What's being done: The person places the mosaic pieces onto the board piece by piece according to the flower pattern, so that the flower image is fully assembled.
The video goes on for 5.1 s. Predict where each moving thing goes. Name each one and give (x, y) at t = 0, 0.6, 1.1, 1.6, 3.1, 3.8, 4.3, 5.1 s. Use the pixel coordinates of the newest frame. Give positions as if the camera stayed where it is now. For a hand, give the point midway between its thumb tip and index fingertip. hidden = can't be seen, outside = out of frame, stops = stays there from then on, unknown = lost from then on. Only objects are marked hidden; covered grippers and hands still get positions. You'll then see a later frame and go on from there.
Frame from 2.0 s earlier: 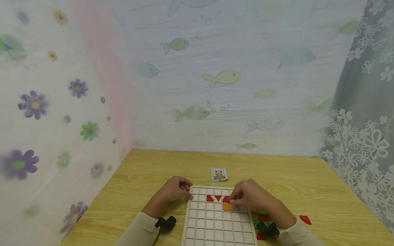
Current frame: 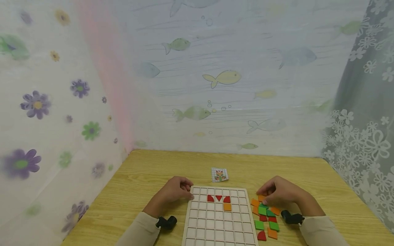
orange square tile: (262, 198) (262, 198) (262, 197) (260, 195) (234, 190) (224, 196) (220, 202) (219, 204)
right hand: (257, 197) (257, 197) (258, 196) (257, 193) (231, 186) (220, 192) (216, 197) (214, 200)

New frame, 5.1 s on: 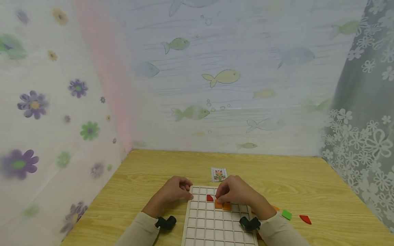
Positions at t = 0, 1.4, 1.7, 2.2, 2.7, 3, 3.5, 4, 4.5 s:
right hand: (214, 200) (214, 201) (214, 201) (215, 198) (229, 195) (236, 195) (246, 197) (249, 200) (248, 201)

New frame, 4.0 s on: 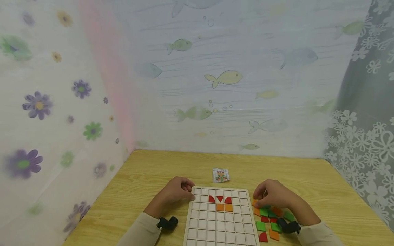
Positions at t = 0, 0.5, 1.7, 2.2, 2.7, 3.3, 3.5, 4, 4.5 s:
orange square tile: (255, 203) (255, 203) (245, 198) (237, 197) (229, 198) (219, 200) (216, 200) (213, 202) (212, 203)
right hand: (252, 202) (250, 202) (241, 194) (234, 193) (226, 194) (215, 196) (213, 196) (210, 198) (208, 199)

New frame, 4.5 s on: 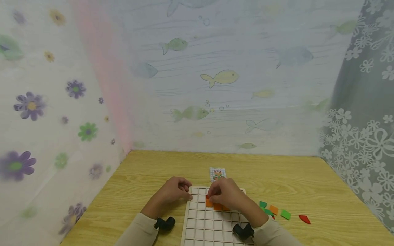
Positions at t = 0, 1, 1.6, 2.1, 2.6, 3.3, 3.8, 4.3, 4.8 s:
right hand: (206, 199) (206, 202) (206, 203) (208, 201) (225, 199) (248, 200) (268, 206) (273, 210) (273, 212)

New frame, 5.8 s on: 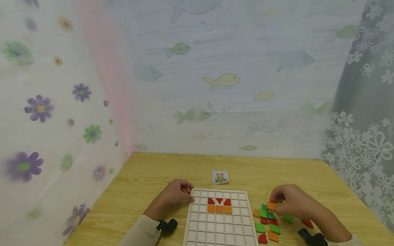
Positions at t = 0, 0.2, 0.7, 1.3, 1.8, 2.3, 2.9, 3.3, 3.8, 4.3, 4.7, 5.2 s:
orange square tile: (272, 206) (268, 204) (253, 202) (234, 210) (226, 213) (222, 217) stops
right hand: (270, 207) (266, 206) (252, 203) (233, 210) (225, 214) (221, 217) (219, 218) (219, 218) (218, 218) (219, 218) (220, 215) (226, 210)

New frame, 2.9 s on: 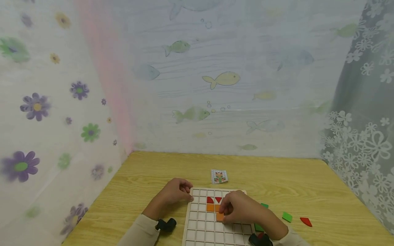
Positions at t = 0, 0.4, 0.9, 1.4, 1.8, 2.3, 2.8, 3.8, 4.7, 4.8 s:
right hand: (219, 217) (218, 217) (218, 217) (218, 217) (220, 214) (225, 209) (237, 202) (261, 203) (263, 206) (263, 207)

